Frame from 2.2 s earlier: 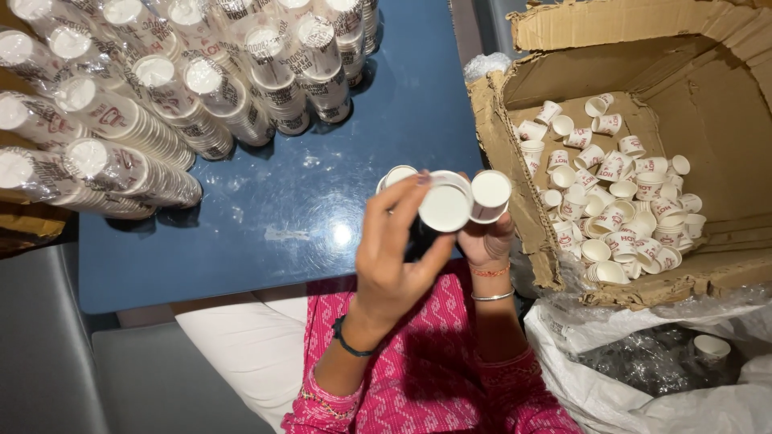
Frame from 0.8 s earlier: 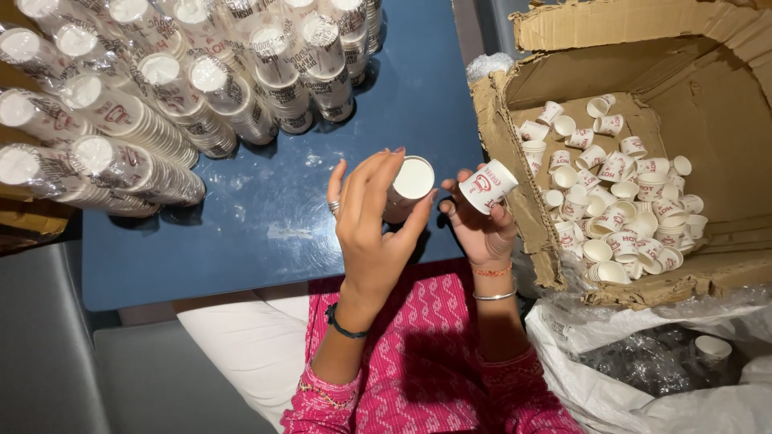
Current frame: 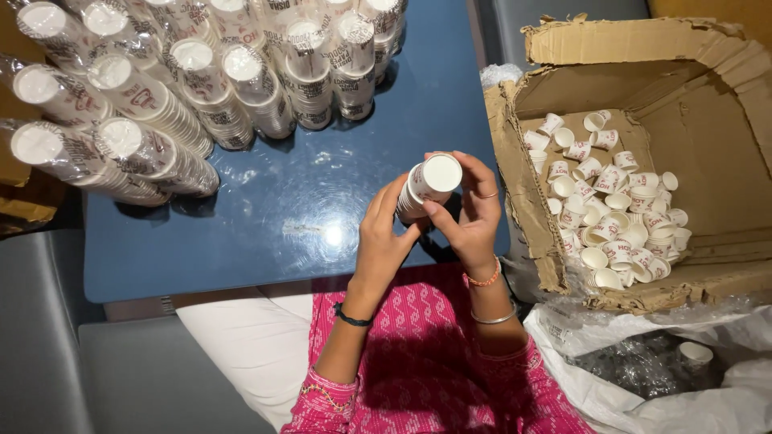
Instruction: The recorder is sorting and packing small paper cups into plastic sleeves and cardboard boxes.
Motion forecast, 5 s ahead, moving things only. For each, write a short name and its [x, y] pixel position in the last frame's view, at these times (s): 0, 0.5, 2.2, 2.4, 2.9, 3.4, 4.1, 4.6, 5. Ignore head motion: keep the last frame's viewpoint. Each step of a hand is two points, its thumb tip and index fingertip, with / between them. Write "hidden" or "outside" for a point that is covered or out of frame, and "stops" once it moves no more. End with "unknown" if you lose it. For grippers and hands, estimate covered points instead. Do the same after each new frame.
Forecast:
tall stack of paper cups: [421, 195] [432, 187] [406, 169] stops
white paper cup with red print: [437, 177] [407, 177] hidden hidden hidden hidden hidden hidden hidden
clear plastic sleeve: hidden hidden [752, 360] outside [558, 392] [536, 371] [541, 355] [537, 351] [549, 345]
left hand: [423, 219]/[408, 175] [415, 217]/[399, 185] [347, 240]/[352, 226] [543, 291]/[556, 296] [595, 335]/[608, 326] [598, 326]/[601, 301] [574, 283]/[573, 278] [567, 277]/[567, 275] [563, 287]/[564, 278]
right hand: [425, 205]/[457, 157] [502, 260]/[542, 217] outside outside [710, 370]/[681, 317] [594, 338]/[605, 332] [618, 305]/[599, 295] [615, 297]/[594, 290] [603, 287]/[594, 272]

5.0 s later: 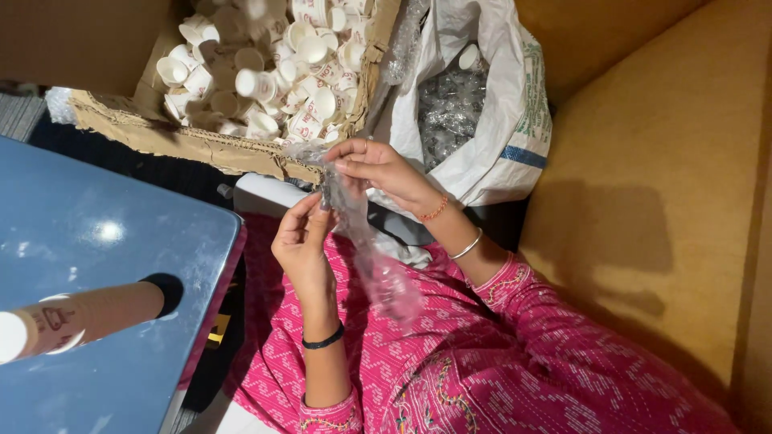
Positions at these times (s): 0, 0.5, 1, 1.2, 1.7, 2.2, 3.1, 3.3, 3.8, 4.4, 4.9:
tall stack of paper cups: [82, 318] [82, 318] [82, 318] [82, 318] [82, 318] [82, 318] [60, 333] [88, 308] [90, 320] [63, 331] [79, 313]
clear plastic sleeve: [372, 247] [375, 242] [227, 354] outside [88, 433] [92, 338] [25, 336] [58, 312] [77, 327] [56, 338] [68, 317]
left hand: [322, 205]/[318, 195] [309, 210]/[306, 204] [177, 275]/[175, 267] [60, 375]/[46, 381] [7, 422]/outside [57, 382]/[57, 374] [85, 370]/[40, 365] [102, 358]/[68, 350] [147, 360]/[155, 344] [124, 360]/[116, 368] [135, 355]/[131, 369]
right hand: [340, 167]/[327, 163] [340, 188]/[329, 183] [229, 236]/[207, 236] [95, 310]/[59, 313] [38, 353]/[10, 357] [110, 315]/[91, 316] [147, 333]/[83, 315] [151, 302]/[134, 291] [158, 292]/[157, 284] [151, 300]/[158, 298] [159, 312]/[160, 307]

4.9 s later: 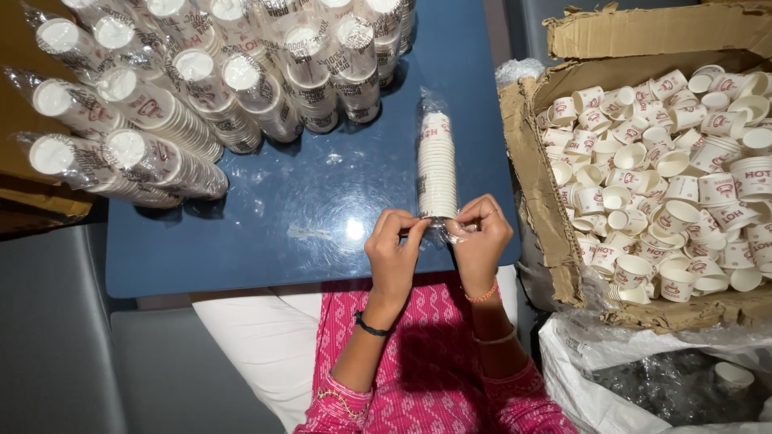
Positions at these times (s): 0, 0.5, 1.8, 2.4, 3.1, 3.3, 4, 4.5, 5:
tall stack of paper cups: [437, 166] [428, 169] [435, 181] [423, 181] [443, 180] [433, 185] [229, 172] [233, 158] [233, 158]
clear plastic sleeve: [437, 163] [426, 167] [432, 179] [420, 179] [442, 176] [431, 181] [229, 172] [233, 158] [233, 158]
left hand: [425, 220]/[416, 223] [445, 235]/[434, 231] [434, 236]/[441, 202] [438, 237]/[431, 201] [444, 247]/[427, 196] [442, 239]/[410, 177] [260, 205]/[236, 216] [269, 207]/[262, 196] [273, 206]/[252, 184]
right hand: [450, 215]/[465, 218] [461, 212]/[473, 213] [457, 223]/[471, 215] [443, 228]/[450, 214] [452, 225]/[464, 220] [449, 232]/[463, 228] [410, 246]/[407, 231] [411, 245]/[409, 232] [414, 240]/[410, 230]

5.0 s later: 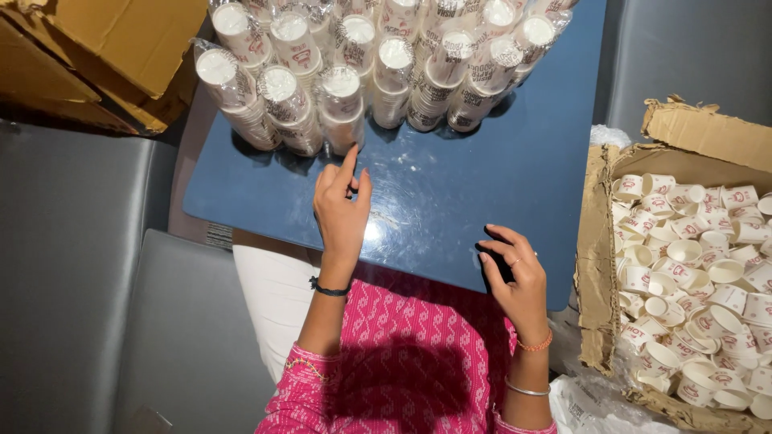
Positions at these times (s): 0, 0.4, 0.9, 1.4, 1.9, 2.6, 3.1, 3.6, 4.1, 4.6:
pile of loose paper cups: [697, 287] [697, 287] [697, 287] [688, 286] [686, 276] [658, 278] [652, 275] [653, 279] [675, 268] [691, 278]
left hand: [365, 173]/[358, 146] [391, 181]/[391, 169] [530, 259]/[535, 249] [533, 260]/[541, 251] [523, 255]/[531, 246] [363, 248]/[366, 245] [459, 244]/[462, 239] [481, 250]/[489, 244] [513, 244]/[520, 239] [523, 249]/[530, 242]
right hand: [482, 254]/[483, 244] [492, 250]/[493, 242] [527, 316]/[533, 288] outside [768, 286]/[744, 296] outside [731, 251]/[702, 258] [760, 321]/[759, 331] [710, 303]/[689, 308] [752, 321]/[721, 307]

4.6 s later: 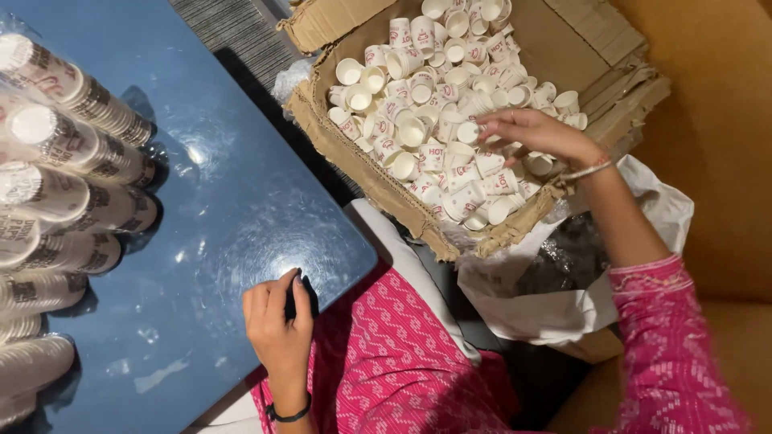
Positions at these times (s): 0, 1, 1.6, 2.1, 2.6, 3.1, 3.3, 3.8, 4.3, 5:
white paper cup with red print: hidden hidden [439, 230] [457, 202] [471, 190] [483, 191] [447, 201] [241, 301] [252, 290] [253, 293]
left hand: [296, 281]/[293, 271] [287, 309]/[234, 287] [278, 301]/[238, 284] [283, 292]/[243, 274] [285, 290]/[245, 272] [283, 292]/[231, 273] [282, 294]/[243, 277] [281, 298]/[230, 275] [285, 293]/[236, 274] [283, 291]/[245, 276]
right hand: [490, 127]/[476, 128] [273, 294]/[268, 273] [356, 247]/[352, 227] [452, 214]/[479, 176] [471, 201]/[482, 185] [480, 200]/[498, 177] [459, 212]/[475, 184] [277, 296]/[267, 283] [364, 198]/[370, 180] [404, 171]/[425, 150]

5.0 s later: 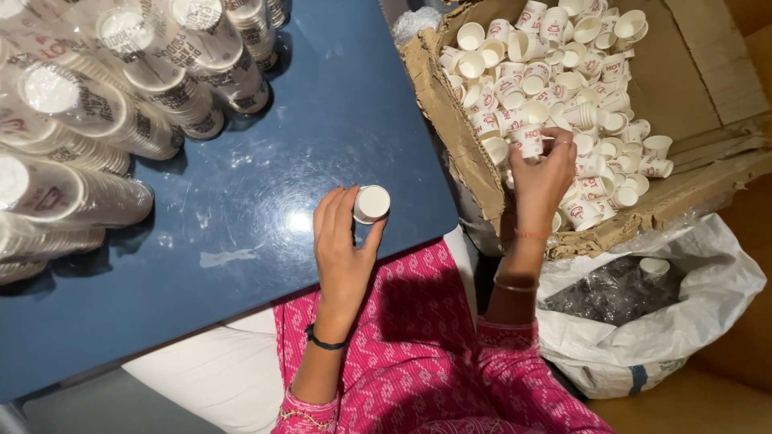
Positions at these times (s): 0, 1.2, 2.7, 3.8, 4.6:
white paper cup with red print: [528, 141] [370, 205] hidden hidden hidden
white paper cup with red print: hidden hidden [482, 177] [367, 203] [366, 206]
left hand: [381, 217]/[356, 189] [381, 223]/[354, 190] [380, 221]/[353, 193] [385, 225]/[329, 180] [385, 229]/[327, 188]
right hand: [513, 148]/[545, 134] [522, 179]/[532, 165] [497, 191]/[504, 181] [530, 204]/[545, 183] [519, 183]/[522, 169]

